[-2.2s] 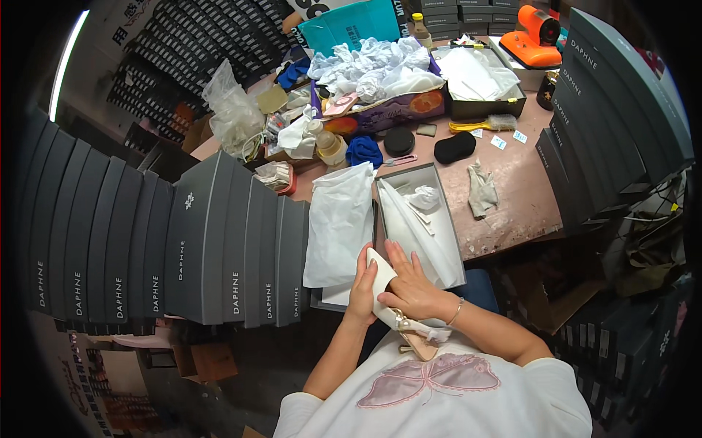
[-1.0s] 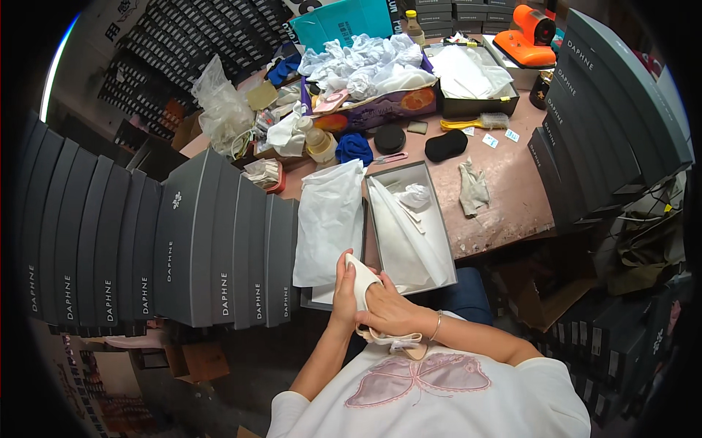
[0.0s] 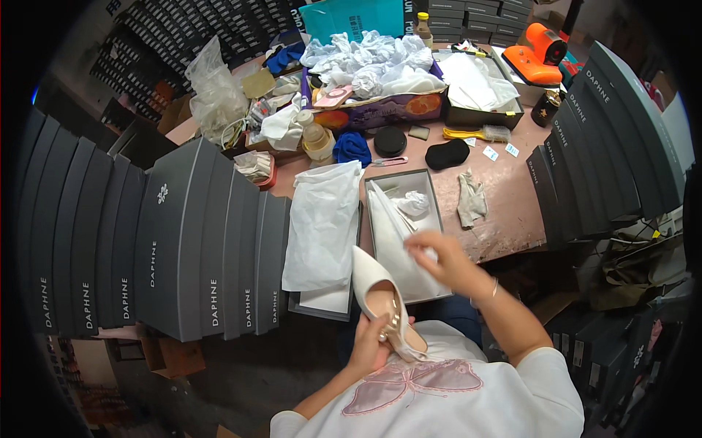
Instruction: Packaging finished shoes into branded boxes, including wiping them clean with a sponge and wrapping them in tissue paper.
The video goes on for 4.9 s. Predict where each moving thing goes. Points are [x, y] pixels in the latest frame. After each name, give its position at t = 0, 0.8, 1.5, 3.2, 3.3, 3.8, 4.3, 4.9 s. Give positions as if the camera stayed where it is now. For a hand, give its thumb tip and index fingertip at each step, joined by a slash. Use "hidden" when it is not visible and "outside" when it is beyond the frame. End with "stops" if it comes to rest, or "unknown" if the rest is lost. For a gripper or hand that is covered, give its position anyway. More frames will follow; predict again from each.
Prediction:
white slingback high-heel shoe: [384, 304] [379, 298] [364, 308] [286, 309] [294, 311] [293, 298] [361, 285] [365, 276]
crumpled white paper wad: [412, 204] [380, 278] [382, 279] hidden hidden hidden hidden hidden
left hand: [382, 313]/[391, 299] [384, 307]/[361, 273] [382, 304]/[360, 266] [327, 268]/[346, 239] [330, 271]/[344, 242] [315, 262]/[341, 236] [304, 265]/[326, 251] [305, 272]/[331, 265]
right hand: [415, 257]/[408, 248] [387, 291]/[385, 272] [383, 284]/[378, 238] [365, 329]/[372, 317] [368, 312]/[377, 316] [378, 344]/[378, 310] [423, 247]/[394, 255] [425, 245]/[399, 264]

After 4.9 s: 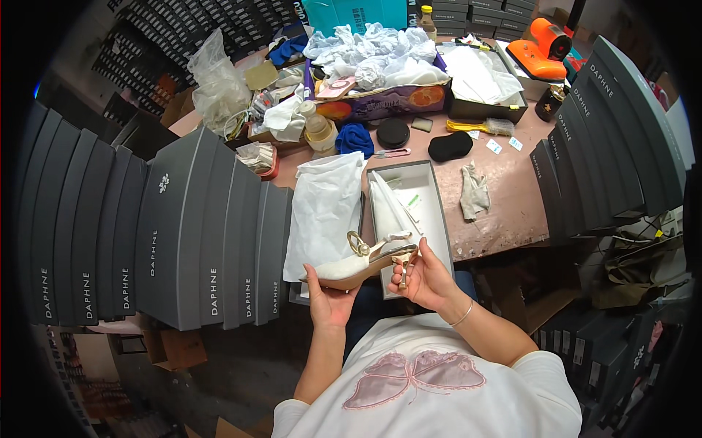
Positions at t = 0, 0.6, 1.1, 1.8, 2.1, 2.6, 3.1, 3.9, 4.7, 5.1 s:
white slingback high-heel shoe: [360, 266] [328, 244] [310, 231] stops
white slingback high-heel shoe: hidden hidden [398, 219] [355, 248] [358, 251] [340, 247] [401, 260] [422, 258] [377, 259] [370, 263]
crumpled white paper wad: hidden hidden hidden hidden hidden hidden hidden [424, 252] [404, 209] [404, 212]
white translucent shoe bag: [389, 217] [389, 217] [398, 222] [353, 248] [356, 258] [339, 260] [388, 271] [408, 231] stops
left hand: [304, 265]/[330, 258] [310, 244]/[327, 236] [399, 287]/[349, 247] [315, 261]/[343, 247] [327, 265]/[352, 246] [323, 260]/[353, 245] [303, 262]/[339, 256] [407, 256]/[422, 247] [381, 282]/[386, 263] [350, 271]/[377, 256]
right hand: [424, 237]/[398, 256] [373, 286]/[372, 254] [401, 239]/[407, 213] [379, 322]/[371, 300] [392, 258]/[386, 234] [384, 301]/[383, 291] [442, 246]/[439, 230] [435, 207]/[435, 202] [409, 222]/[408, 213] [360, 275]/[364, 263]

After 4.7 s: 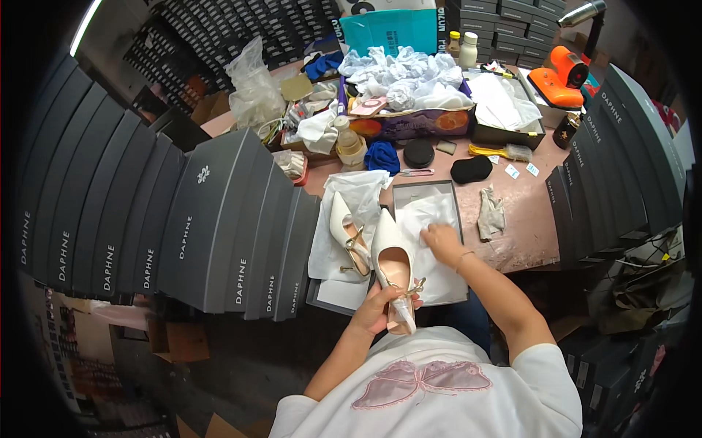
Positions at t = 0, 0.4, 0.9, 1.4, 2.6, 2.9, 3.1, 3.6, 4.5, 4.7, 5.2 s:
white slingback high-heel shoe: [394, 270] [387, 274] [382, 295] [385, 307] [389, 309] [399, 312] [398, 309] [384, 302] [383, 288] [388, 289] [393, 288]
crumpled white paper wad: [421, 227] [421, 228] [421, 228] [421, 228] [421, 228] [421, 228] [421, 228] [421, 228] [406, 216] [387, 287] [393, 282]
left hand: [396, 292]/[402, 276] [368, 279]/[394, 269] [354, 257]/[366, 251] [368, 265]/[375, 253] [367, 267]/[378, 259] [376, 271]/[384, 261] [379, 269]/[387, 261] [361, 269]/[371, 259] [387, 297]/[395, 284] [385, 302]/[397, 283] [395, 303]/[390, 274]
right hand: [424, 239]/[425, 231] [377, 284]/[382, 274] [362, 311]/[374, 290] [409, 336]/[402, 310] [370, 300]/[370, 269] [388, 316]/[390, 290] [395, 337]/[396, 312] [367, 314]/[374, 290] [414, 236]/[411, 217] [398, 291]/[392, 270] [396, 291]/[396, 283]

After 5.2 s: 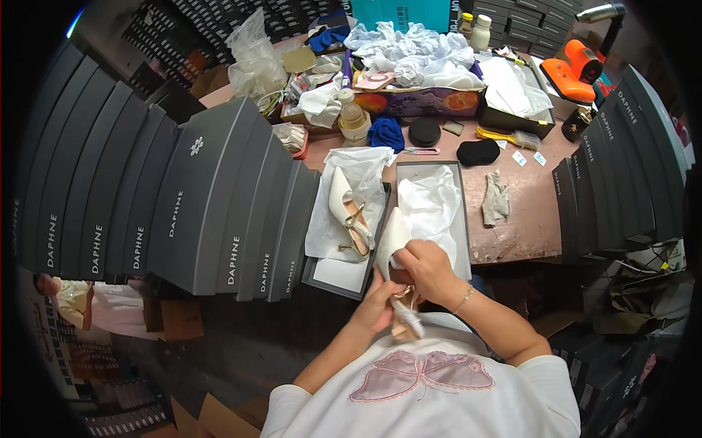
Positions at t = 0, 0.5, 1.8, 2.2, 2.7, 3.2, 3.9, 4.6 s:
white slingback high-heel shoe: [396, 269] [393, 256] [372, 254] [379, 254] [400, 221] [373, 168] [366, 196] [362, 216]
black oval sponge: [478, 152] [478, 152] [478, 152] [478, 152] [478, 152] [441, 130] [387, 251] [415, 283]
left hand: [398, 285]/[394, 254] [390, 257]/[405, 250] [372, 251]/[404, 233] [374, 245]/[401, 237] [378, 245]/[398, 245] [362, 196]/[383, 198] [362, 215]/[381, 214] [349, 228]/[370, 222]
right hand: [400, 272]/[400, 264] [390, 238]/[393, 193] [394, 311]/[393, 298] [399, 304]/[396, 295] [457, 210]/[452, 199] [451, 145]/[448, 121] [397, 269]/[383, 249] [417, 294]/[410, 269]

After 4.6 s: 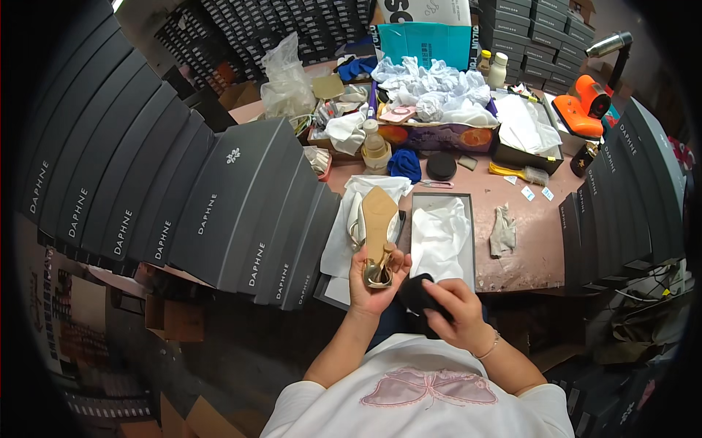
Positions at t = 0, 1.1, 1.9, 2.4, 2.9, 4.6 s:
white slingback high-heel shoe: [356, 219] [356, 219] [356, 219] [355, 237] [393, 252] [418, 261]
white slingback high-heel shoe: [378, 237] [381, 246] [464, 248] [425, 249] [433, 244] [433, 244]
black oval sponge: [422, 298] [374, 324] [491, 213] stops
left hand: [365, 248]/[384, 244] [362, 269]/[379, 252] [427, 277]/[407, 244] [345, 248]/[351, 240] [367, 264]/[393, 267] [361, 264]/[371, 261]
right hand: [424, 311]/[419, 287] [389, 334]/[373, 318] [457, 271]/[441, 260] [431, 283]/[440, 249] [395, 308]/[397, 294] [468, 267]/[460, 275]

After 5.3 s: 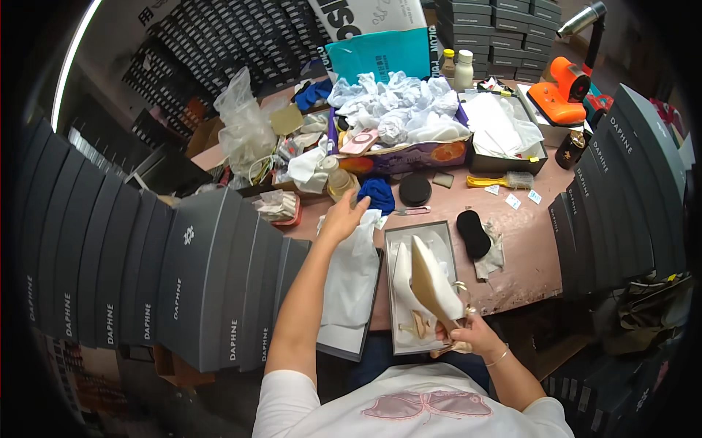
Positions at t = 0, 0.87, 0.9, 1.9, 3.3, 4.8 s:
white slingback high-heel shoe: [437, 293] [436, 329] [429, 323] [392, 297] [510, 308] hidden
white slingback high-heel shoe: [406, 285] hidden hidden hidden [397, 258] [468, 292]
white translucent shoe bag: [350, 268] [378, 258] [382, 262] [384, 303] [504, 305] [424, 335]
white translucent shoe bag: [420, 279] [420, 279] [420, 279] [420, 279] [437, 261] [394, 297]
left hand: [370, 204]/[358, 199] [371, 297]/[390, 280] [370, 304]/[391, 286] [439, 374]/[460, 350] [392, 273]/[396, 257] [377, 305]/[382, 267]
right hand: [449, 336]/[441, 297] [445, 337]/[429, 313] [436, 331]/[422, 308] [377, 300]/[378, 284] [501, 317]/[499, 292] [489, 345]/[484, 300]

